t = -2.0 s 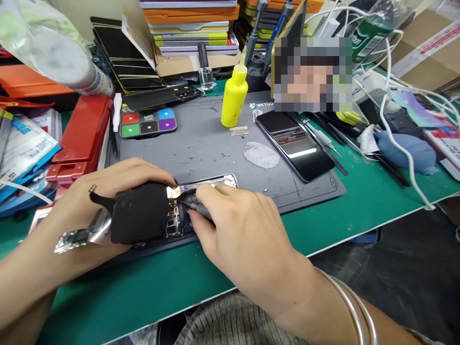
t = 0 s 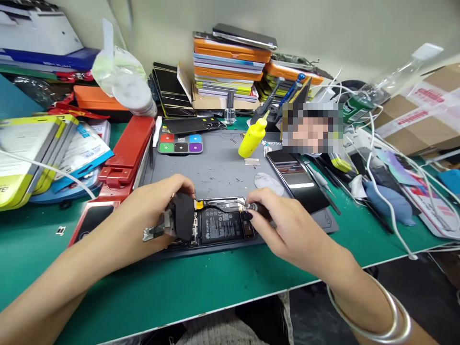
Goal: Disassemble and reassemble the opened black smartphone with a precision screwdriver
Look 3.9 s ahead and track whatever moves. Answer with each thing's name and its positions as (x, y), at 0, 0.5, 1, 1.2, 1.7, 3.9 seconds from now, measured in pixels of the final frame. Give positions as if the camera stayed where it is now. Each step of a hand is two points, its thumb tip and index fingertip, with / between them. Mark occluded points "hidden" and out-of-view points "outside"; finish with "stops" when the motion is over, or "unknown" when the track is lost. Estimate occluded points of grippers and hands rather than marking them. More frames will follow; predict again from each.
silver precision screwdriver: (257, 208) (222, 204) (208, 274) (208, 273) (192, 280) (204, 260)
left hand: (170, 223)/(193, 200) (166, 219)/(187, 199) (170, 219)/(186, 198) (170, 220)/(184, 199) (175, 218)/(179, 200) unknown
right hand: (249, 210)/(246, 207) (209, 209)/(212, 209) (193, 273)/(208, 257) (193, 270)/(207, 252) (184, 268)/(200, 257) (193, 255)/(200, 246)

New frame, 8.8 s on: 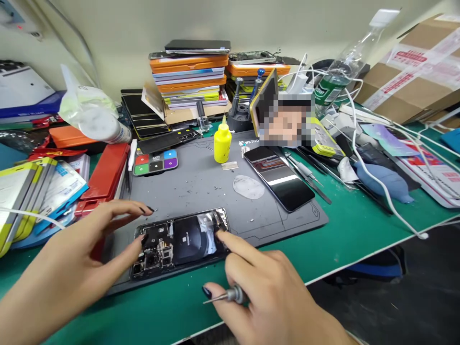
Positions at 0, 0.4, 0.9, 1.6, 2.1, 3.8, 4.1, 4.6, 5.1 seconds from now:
silver precision screwdriver: (233, 295) (258, 270) (241, 268) (214, 251) (218, 236) (200, 175) (198, 172) (205, 177) (217, 170)
left hand: (141, 234)/(139, 213) (173, 274)/(172, 232) (170, 265)/(171, 232) (175, 255)/(176, 232) (148, 266)/(148, 226) unknown
right hand: (215, 278)/(225, 282) (243, 255)/(244, 267) (228, 254)/(218, 254) (220, 242)/(199, 221) (202, 239)/(196, 212) (197, 180)/(179, 180) (202, 184)/(171, 159) (213, 180)/(208, 179) (220, 156)/(225, 150)

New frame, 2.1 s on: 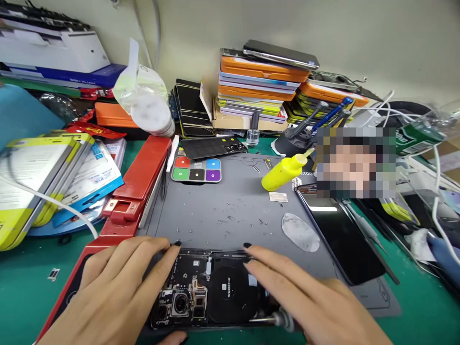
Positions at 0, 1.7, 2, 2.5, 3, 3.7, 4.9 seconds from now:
silver precision screwdriver: (280, 319) (270, 223) (285, 231) (280, 232) (317, 240) (306, 250) (370, 245)
right hand: (252, 307)/(245, 262) (261, 226)/(236, 217) (275, 240)/(253, 201) (289, 237)/(293, 241) (331, 224)/(333, 213) (297, 239)/(350, 246) (352, 230)/(434, 250)

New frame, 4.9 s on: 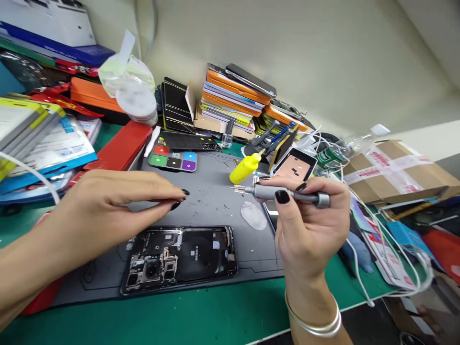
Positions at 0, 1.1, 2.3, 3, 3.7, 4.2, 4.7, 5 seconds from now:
silver precision screwdriver: (282, 195) (230, 219) (199, 208) (188, 217) (194, 210) (193, 213) (192, 210) (192, 209)
left hand: (175, 195)/(182, 199) (183, 214)/(177, 219) (166, 218)/(185, 231) (161, 241)/(173, 231) (169, 271)/(164, 257) unknown
right hand: (275, 188)/(305, 192) (218, 227)/(236, 220) (201, 216)/(189, 213) (185, 223)/(175, 220) (178, 208)/(185, 208) (182, 208)/(177, 206) (180, 210)/(178, 207) (181, 210)/(180, 216)

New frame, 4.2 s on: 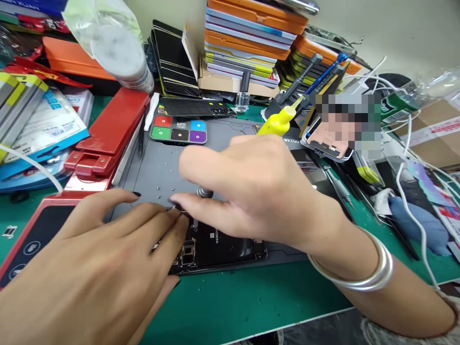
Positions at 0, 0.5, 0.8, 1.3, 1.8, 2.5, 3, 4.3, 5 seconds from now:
silver precision screwdriver: (205, 192) (203, 189) (202, 187) (227, 162) hidden hidden (205, 179) hidden (194, 198)
right hand: (188, 186)/(182, 184) (187, 189)/(182, 185) (187, 189)/(187, 196) (196, 200)/(181, 208) unknown

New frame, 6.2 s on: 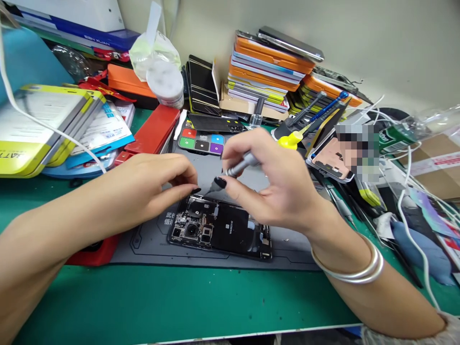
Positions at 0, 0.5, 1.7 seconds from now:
silver precision screwdriver: (231, 172) (249, 164) (234, 206)
opened black smartphone: (219, 227) (219, 227) (227, 233)
left hand: (192, 183)/(193, 189) (198, 183)/(195, 191) (206, 218)/(240, 208)
right hand: (228, 175)/(225, 167) (237, 168)/(252, 156) (237, 212)/(225, 219)

